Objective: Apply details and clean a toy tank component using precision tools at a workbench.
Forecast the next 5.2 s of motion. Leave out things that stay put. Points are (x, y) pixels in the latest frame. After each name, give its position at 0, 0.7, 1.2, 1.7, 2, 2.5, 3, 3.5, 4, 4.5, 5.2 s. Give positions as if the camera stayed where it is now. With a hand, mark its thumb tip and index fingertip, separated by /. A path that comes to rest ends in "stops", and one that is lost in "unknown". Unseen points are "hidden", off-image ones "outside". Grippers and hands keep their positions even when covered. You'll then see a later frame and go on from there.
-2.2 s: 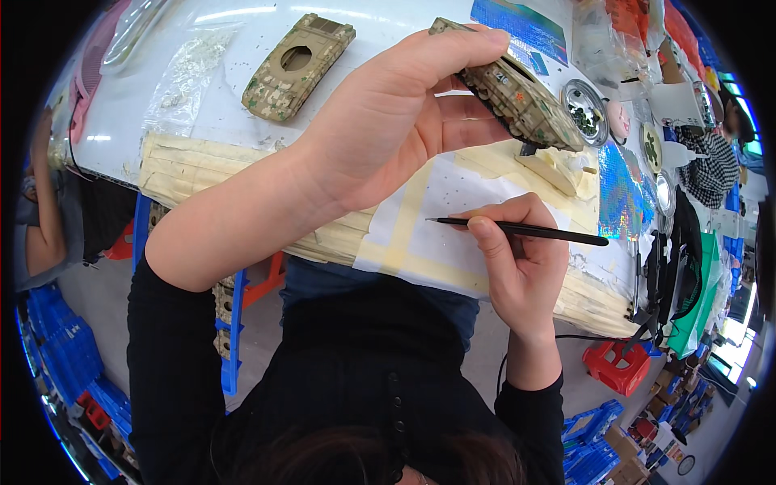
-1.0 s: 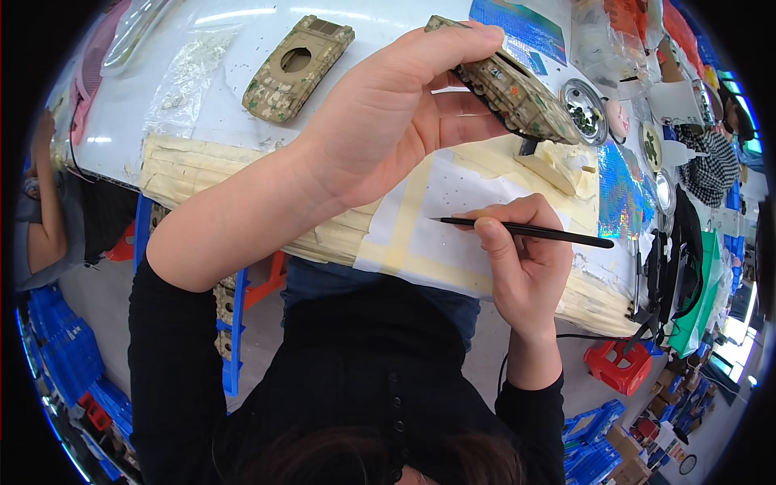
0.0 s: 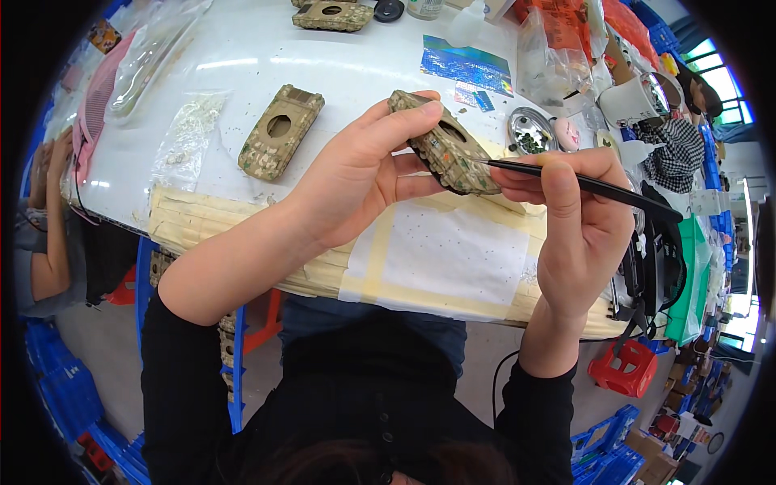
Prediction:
camouflage toy tank hull: (446, 147) (446, 147) (446, 146) (446, 146) (446, 146) (446, 145) (447, 146) (449, 147) (446, 146) (455, 160) (461, 166)
black tweezers: (582, 183) (579, 183) (578, 182) (577, 182) (577, 182) (576, 182) (575, 182) (624, 226) (556, 226) (595, 241) (566, 212)
thin glue applicator needle with taped handle: (527, 187) (527, 187) (527, 187) (527, 187) (527, 187) (527, 187) (527, 187) (527, 187) (529, 183) (549, 185) (515, 163)
right hand: (546, 163)/(541, 163) (538, 163)/(533, 164) (538, 166)/(535, 165) (537, 165)/(534, 163) (537, 167)/(534, 165) (539, 166)/(536, 164) (538, 166)/(535, 165) (610, 196)/(609, 182) (531, 192)/(546, 185) (553, 190)/(562, 176) (526, 165)/(523, 158)

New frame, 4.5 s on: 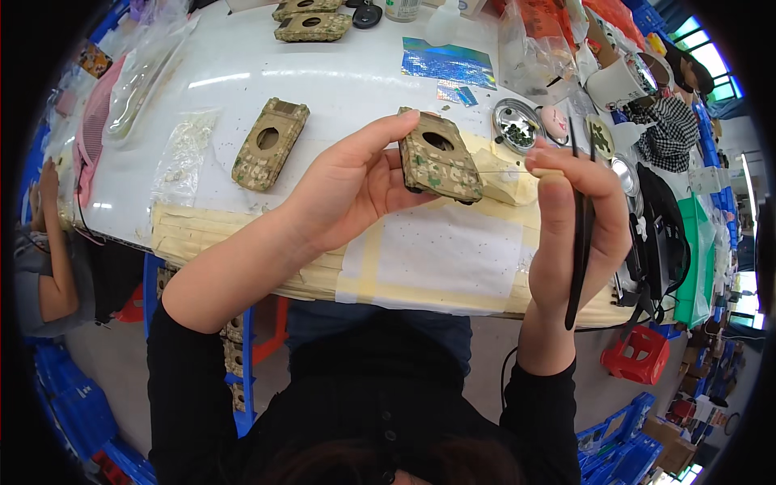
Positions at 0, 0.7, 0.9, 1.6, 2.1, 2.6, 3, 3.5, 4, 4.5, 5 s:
camouflage toy tank hull: (439, 156) (445, 161) (444, 161) (434, 151) (425, 149) (423, 148) stops
black tweezers: (583, 224) (551, 197) (550, 197) (556, 212) (568, 266) (548, 244) (554, 248) (559, 259) (558, 260) (559, 261) (560, 285)
thin glue applicator needle with taped handle: (529, 171) (493, 153) (493, 153) (524, 170) (515, 175) stops
left hand: (401, 113)/(442, 126) (408, 116)/(445, 126) (408, 115)/(445, 125) (395, 106)/(438, 118) (386, 105)/(429, 119) (385, 103)/(426, 121) (383, 104)/(422, 122) stops
right hand: (535, 176)/(542, 161) (506, 154)/(503, 147) (506, 153)/(503, 146) (532, 171)/(544, 168) (539, 256)/(548, 231) (521, 241)/(521, 240) (529, 245)/(529, 246) (534, 255)/(535, 256) (534, 255)/(534, 257) (535, 257)/(535, 259) (535, 272)/(542, 270)

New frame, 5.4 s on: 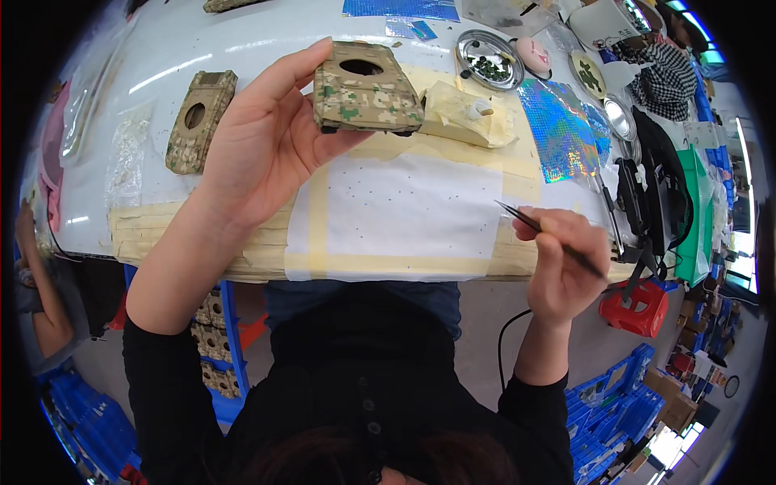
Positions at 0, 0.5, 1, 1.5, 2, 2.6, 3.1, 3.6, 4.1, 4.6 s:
camouflage toy tank hull: (365, 90) (374, 95) (386, 100) stops
black tweezers: (553, 239) (492, 312) (562, 89) (537, 82) (534, 82) (532, 84) (533, 86) (571, 116) (600, 143) (621, 166)
left hand: (307, 47)/(367, 60) (320, 51)/(378, 58) (333, 50)/(390, 64) (334, 46)/(390, 58) (333, 48)/(389, 62) (335, 49)/(391, 63) (336, 47)/(391, 63) (335, 47)/(388, 63) stops
right hand: (529, 232)/(543, 225) (449, 284)/(487, 277) (500, 78)/(488, 80) (469, 68)/(464, 74) (462, 71)/(461, 74) (461, 72)/(460, 75) (458, 78)/(460, 74) unknown

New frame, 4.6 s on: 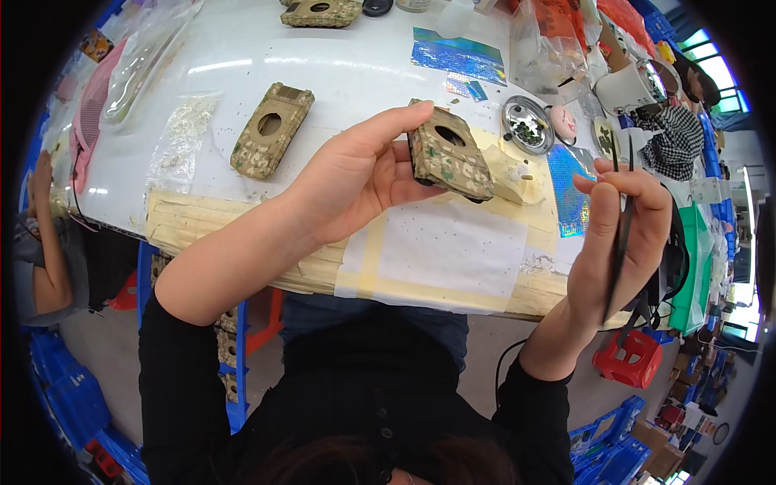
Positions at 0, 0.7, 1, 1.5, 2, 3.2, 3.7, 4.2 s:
black tweezers: (622, 228) (588, 235) (575, 223) (566, 214) (577, 215) (546, 241) (524, 258) (523, 257)
thin glue applicator needle with taped handle: (525, 177) (552, 174) (522, 172) (513, 167) (528, 169) hidden hidden hidden
right hand: (608, 183)/(604, 168) (555, 182)/(573, 175) (529, 174)/(542, 165) (524, 165)/(529, 165) (555, 163)/(547, 166) (479, 217)/(506, 183) (462, 224)/(479, 189) (461, 223)/(481, 190)

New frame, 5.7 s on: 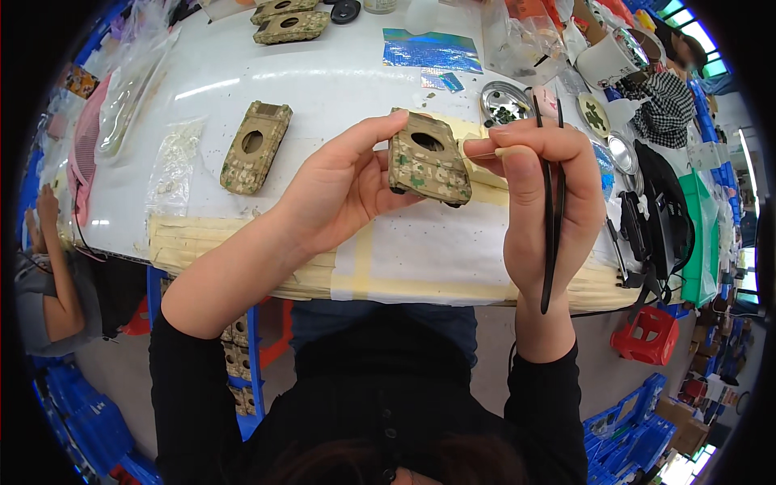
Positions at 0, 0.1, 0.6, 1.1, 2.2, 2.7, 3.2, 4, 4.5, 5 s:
camouflage toy tank hull: (428, 158) (428, 158) (427, 158) (424, 158) (400, 141) (398, 139) (398, 141) (402, 143) (419, 155) (429, 156)
black tweezers: (554, 204) (548, 204) (545, 201) (567, 206) (571, 281) (563, 285) (563, 285) (518, 349) (564, 305) (564, 144)
thin glue applicator needle with taped handle: (492, 152) (487, 153) (484, 151) (529, 156) (506, 159) (506, 159) (506, 159) (506, 159) (506, 159) hidden
left hand: (388, 113)/(430, 127) (390, 113)/(431, 128) (389, 111)/(430, 129) (386, 113)/(428, 124) (369, 103)/(415, 121) (369, 104)/(415, 121) (368, 105)/(414, 122) (367, 106)/(410, 122) (380, 111)/(423, 123) (394, 106)/(432, 125)
right hand: (499, 152)/(507, 143) (497, 148)/(504, 146) (497, 146)/(502, 147) (546, 152)/(555, 155) (534, 275)/(531, 269) (529, 279)/(525, 277) (526, 281)/(523, 278) (489, 323)/(505, 315) (511, 296)/(527, 272) (503, 142)/(480, 139)

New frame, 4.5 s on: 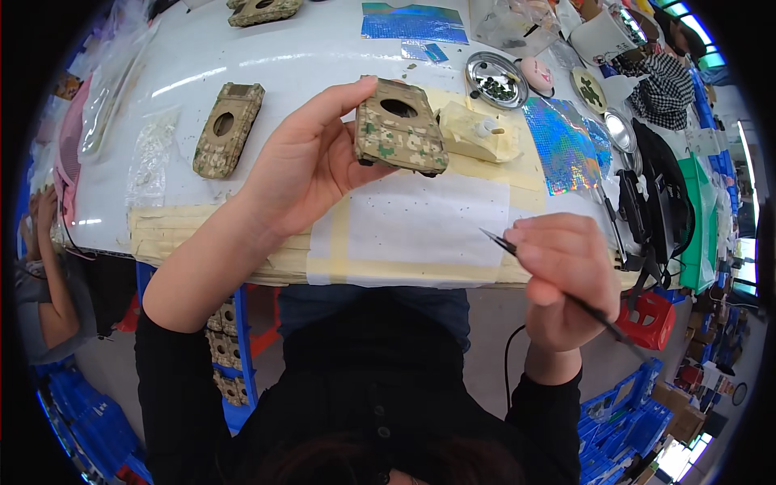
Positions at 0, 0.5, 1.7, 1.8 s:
black tweezers: (563, 291) (560, 101) (543, 95) (542, 94)
right hand: (502, 280)/(520, 252) (487, 99)/(461, 100) (476, 92)/(452, 95) (474, 93)/(451, 96)

